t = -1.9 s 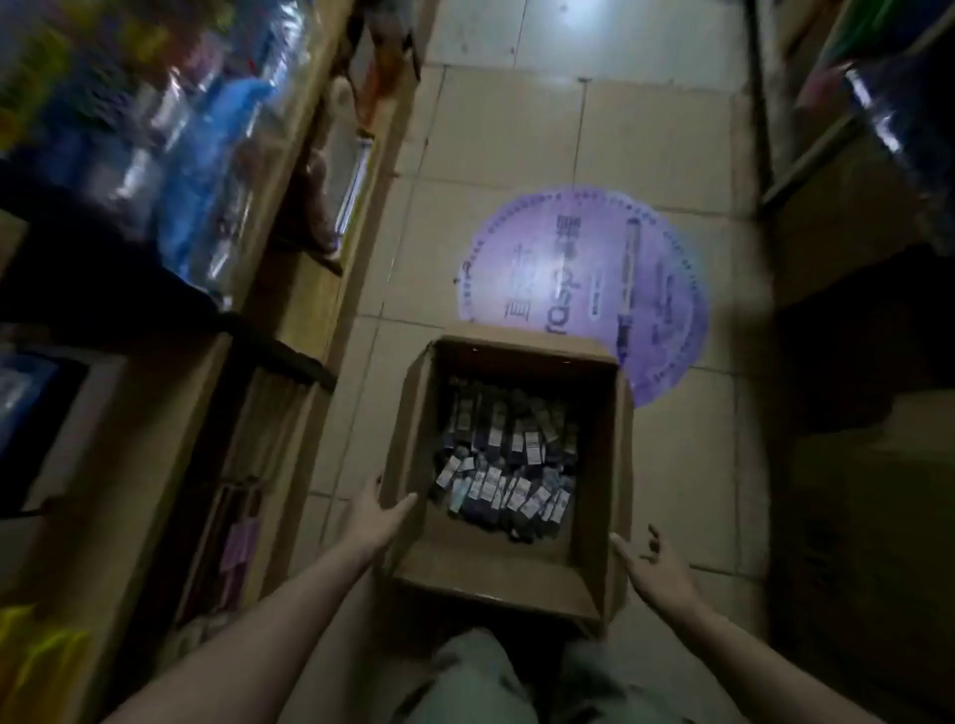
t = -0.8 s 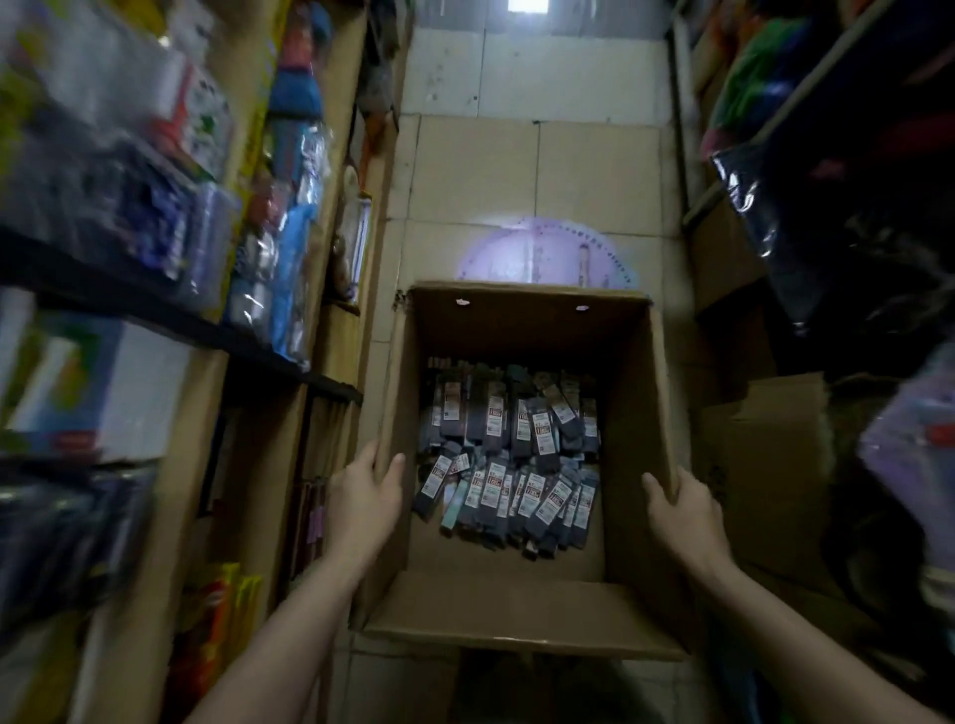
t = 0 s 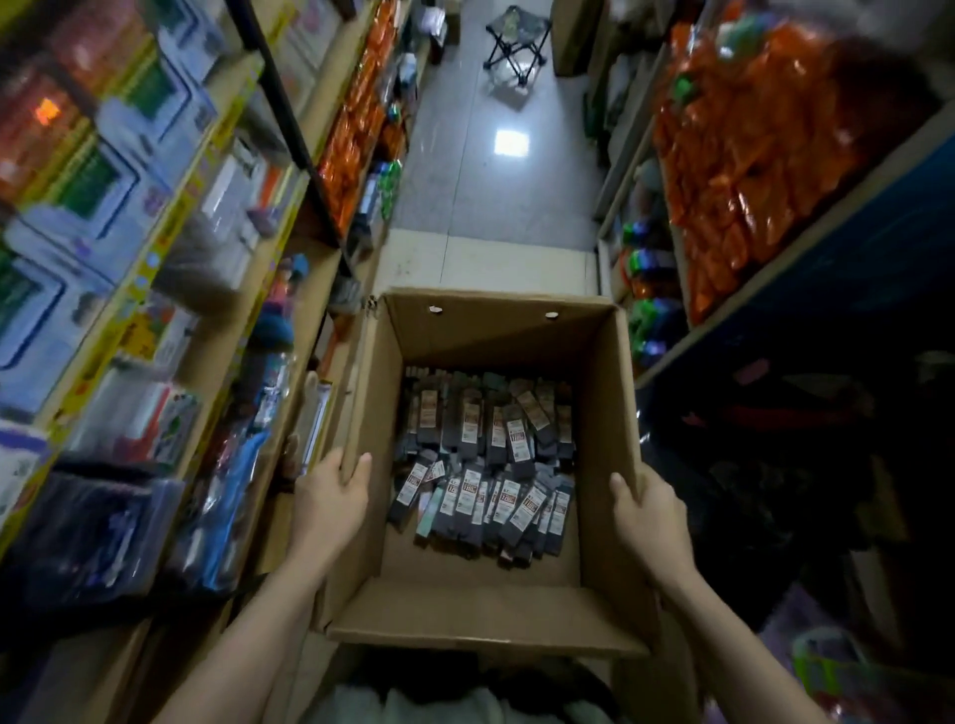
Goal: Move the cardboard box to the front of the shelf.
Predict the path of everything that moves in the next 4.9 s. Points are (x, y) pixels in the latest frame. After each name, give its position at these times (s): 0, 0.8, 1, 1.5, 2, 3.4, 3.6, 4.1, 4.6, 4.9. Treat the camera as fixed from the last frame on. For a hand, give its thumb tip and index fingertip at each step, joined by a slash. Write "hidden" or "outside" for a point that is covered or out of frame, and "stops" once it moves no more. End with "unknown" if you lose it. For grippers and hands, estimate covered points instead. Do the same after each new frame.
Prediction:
open cardboard box: (492, 472) (527, 121) (534, 59) outside outside outside outside outside outside outside
left hand: (367, 454)/(349, 454) (453, 82)/(444, 84) (465, 24)/(452, 26) outside outside outside outside outside outside outside
right hand: (614, 473)/(613, 471) (605, 126)/(610, 142) (606, 59)/(608, 72) outside outside outside outside outside outside outside

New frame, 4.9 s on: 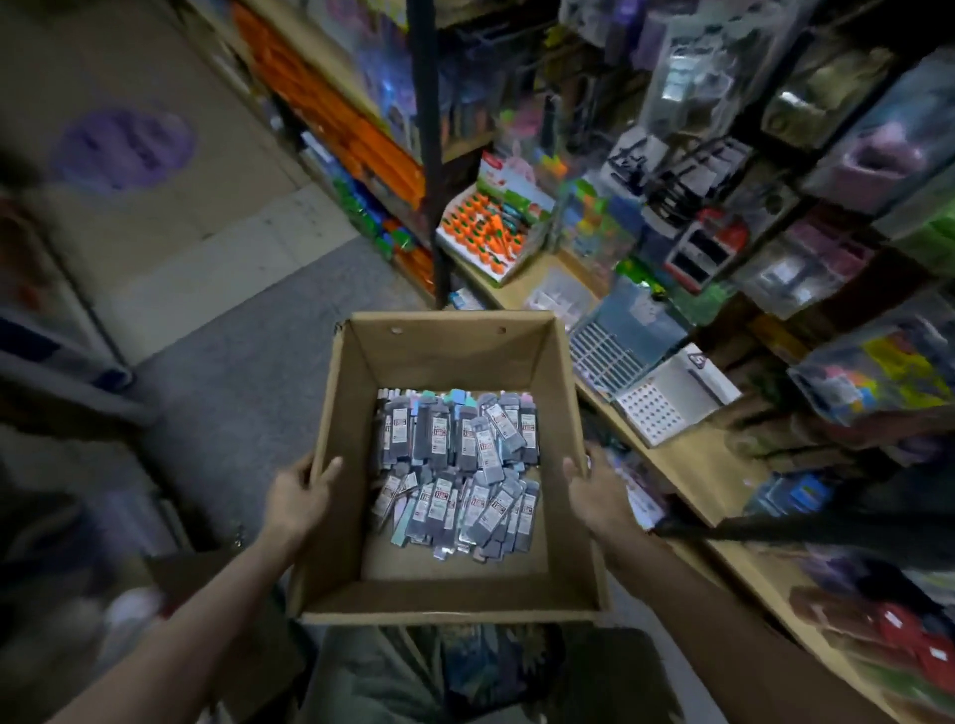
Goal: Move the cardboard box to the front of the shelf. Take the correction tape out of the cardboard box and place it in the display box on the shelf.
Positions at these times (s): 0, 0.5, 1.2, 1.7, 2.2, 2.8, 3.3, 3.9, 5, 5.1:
open cardboard box: (451, 469) (433, 445) (447, 455) (452, 465) (449, 458) stops
slim case with blue cap: hidden hidden hidden hidden hidden hidden hidden (448, 436) (472, 413) (484, 407)
grey labelled refill case: hidden hidden hidden hidden (432, 444) (431, 441) (430, 450) (433, 457) (453, 426) (462, 419)
left hand: (338, 457)/(329, 449) (358, 446)/(357, 450) (390, 468)/(380, 465) (396, 483)/(384, 474) (433, 458)/(425, 455) (433, 445)/(428, 442) (430, 444)/(427, 440) (435, 453)/(433, 453) (453, 419)/(456, 418) (462, 410)/(468, 410)
right hand: (564, 455)/(575, 445) (501, 431)/(507, 426) (496, 433)/(498, 426) (500, 446)/(507, 432) (464, 436)/(466, 422) (467, 438)/(469, 432) (436, 448)/(434, 440) (441, 448)/(441, 425) (470, 407)/(474, 394) (485, 401)/(489, 389)

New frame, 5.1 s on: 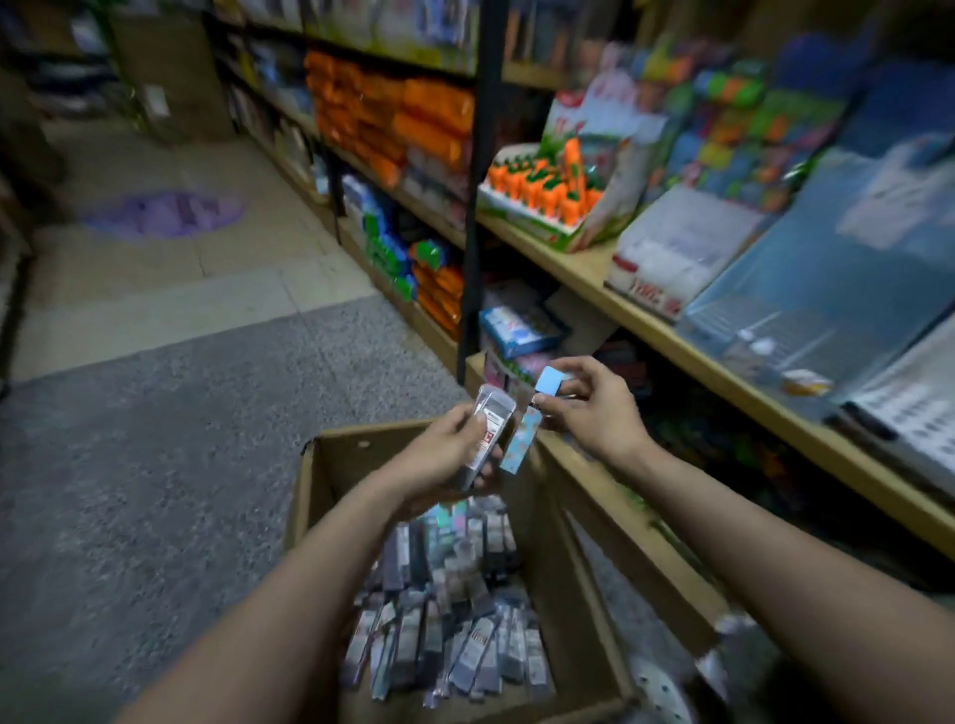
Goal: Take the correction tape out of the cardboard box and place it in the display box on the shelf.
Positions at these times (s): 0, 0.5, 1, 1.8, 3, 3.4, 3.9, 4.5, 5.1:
slim case with blue cap: (531, 419) (658, 357) (855, 237) (790, 265) hidden (773, 252) stops
grey labelled refill case: (485, 430) (616, 347) (640, 295) (656, 324) (642, 277) (696, 179) (664, 229) stops
left hand: (486, 415)/(499, 419) (624, 353)/(638, 325) (646, 286)/(663, 278) (659, 318)/(673, 308) (645, 272)/(663, 253) (628, 260)/(628, 222) (637, 269)/(642, 234) (632, 275)/(641, 226) (396, 564)/(402, 561)
right hand: (535, 402)/(546, 374) (669, 329)/(693, 300) (867, 211)/(906, 188) (798, 227)/(814, 202) (657, 235)/(648, 241) (715, 139)/(725, 130) (666, 209)/(683, 196) (679, 194)/(688, 170) (475, 510)/(471, 507)

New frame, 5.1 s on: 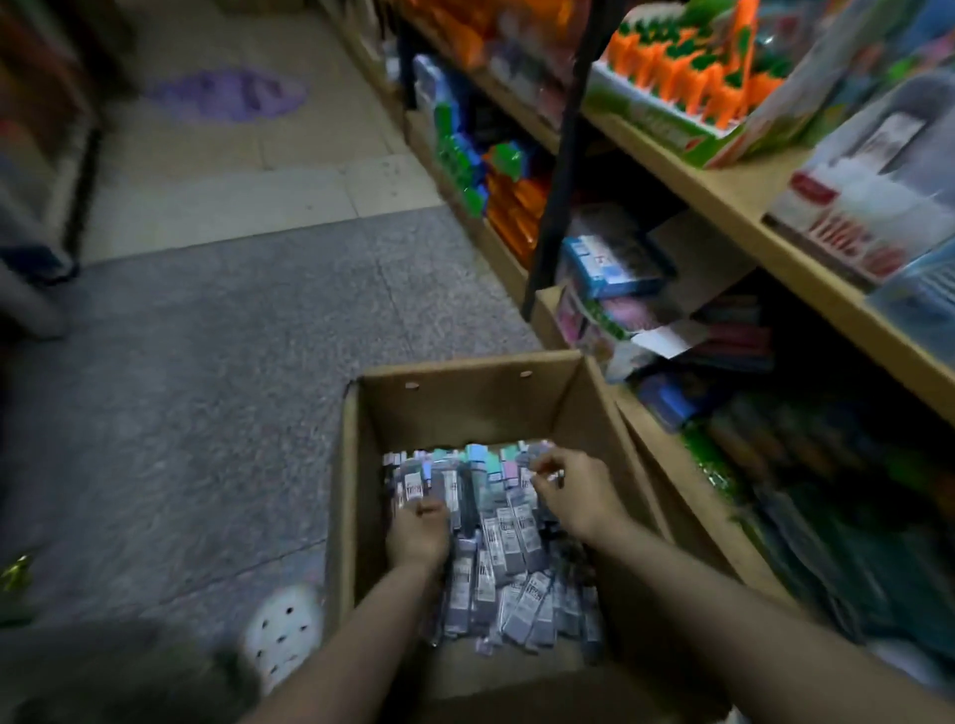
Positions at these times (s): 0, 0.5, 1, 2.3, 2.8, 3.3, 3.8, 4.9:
slim case with green cap: hidden (494, 472) (494, 472) (493, 477) (460, 504) (450, 507) (556, 394) (922, 271)
grey labelled refill case: hidden hidden (448, 481) (447, 488) (442, 508) (437, 517) (545, 384) (876, 276)
grey labelled refill case: hidden hidden hidden (489, 542) (489, 542) (492, 528) (614, 415) (953, 298)
left hand: (436, 515)/(444, 512) (475, 496)/(470, 463) (466, 513)/(470, 500) (451, 496)/(452, 482) (467, 514)/(447, 504) (460, 518)/(440, 515) (564, 396)/(567, 379) (947, 313)/(930, 278)
right hand: (533, 479)/(528, 473) (490, 533)/(483, 476) (489, 548)/(493, 483) (491, 468)/(490, 448) (490, 523)/(498, 482) (491, 526)/(495, 501) (620, 382)/(637, 364) (953, 274)/outside

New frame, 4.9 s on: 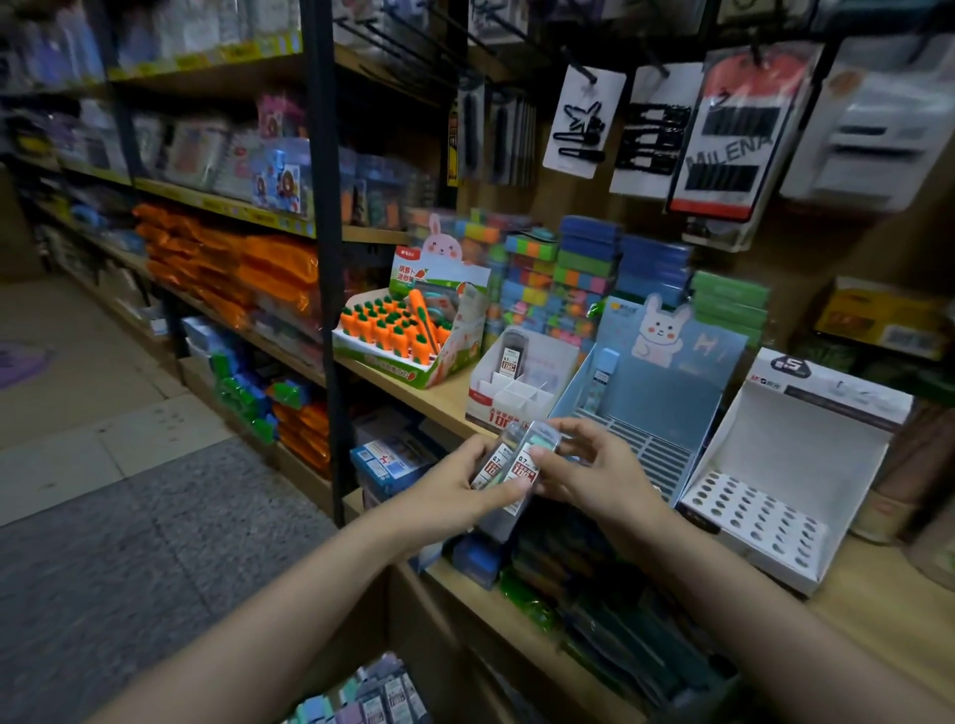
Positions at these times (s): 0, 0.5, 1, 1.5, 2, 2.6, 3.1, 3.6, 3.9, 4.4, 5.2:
slim case with green cap: (515, 452) (512, 455) (640, 365) (633, 386) (631, 393) (615, 394) stops
grey labelled refill case: (494, 463) (478, 455) (467, 454) (503, 426) (511, 446) (504, 424) (521, 338) (511, 344) (514, 339) (511, 327) (506, 358)
grey labelled refill case: (525, 467) (483, 446) (472, 447) (506, 422) (514, 443) (507, 420) (518, 338) (508, 344) (511, 339) (508, 327) (463, 375)
left hand: (530, 474)/(524, 452) (494, 444)/(509, 437) (484, 447)/(493, 441) (513, 416)/(524, 403) (521, 429)/(530, 411) (510, 419)/(525, 410) (492, 394)/(487, 352) (498, 406)/(495, 370) (499, 408)/(494, 368) (498, 399)/(488, 354) (480, 381)/(475, 359)
right hand: (530, 449)/(534, 428) (521, 437)/(521, 424) (643, 349)/(657, 327) (635, 365)/(642, 350) (630, 382)/(638, 363) (506, 385)/(503, 369) (527, 307)/(531, 306) (515, 309)/(525, 303) (519, 307)/(527, 300) (519, 299)/(518, 294) (508, 347)/(519, 327)

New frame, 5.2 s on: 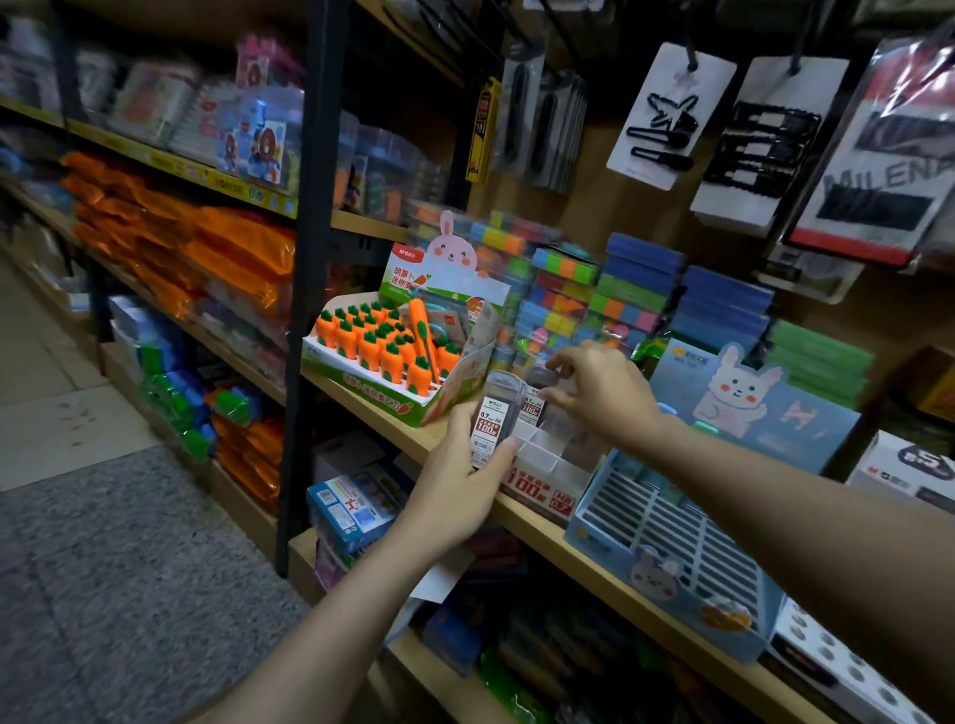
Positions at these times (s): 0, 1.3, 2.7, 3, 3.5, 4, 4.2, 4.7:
grey labelled refill case: (489, 425) (556, 360) (533, 401) (532, 402) (536, 425) hidden hidden hidden
left hand: (510, 435)/(503, 403) (527, 439)/(515, 389) (521, 467)/(518, 417) (519, 470)/(518, 413) outside outside outside outside
right hand: (537, 387)/(550, 362) (581, 335)/(581, 316) (535, 385)/(546, 352) (531, 380)/(544, 350) outside outside outside outside

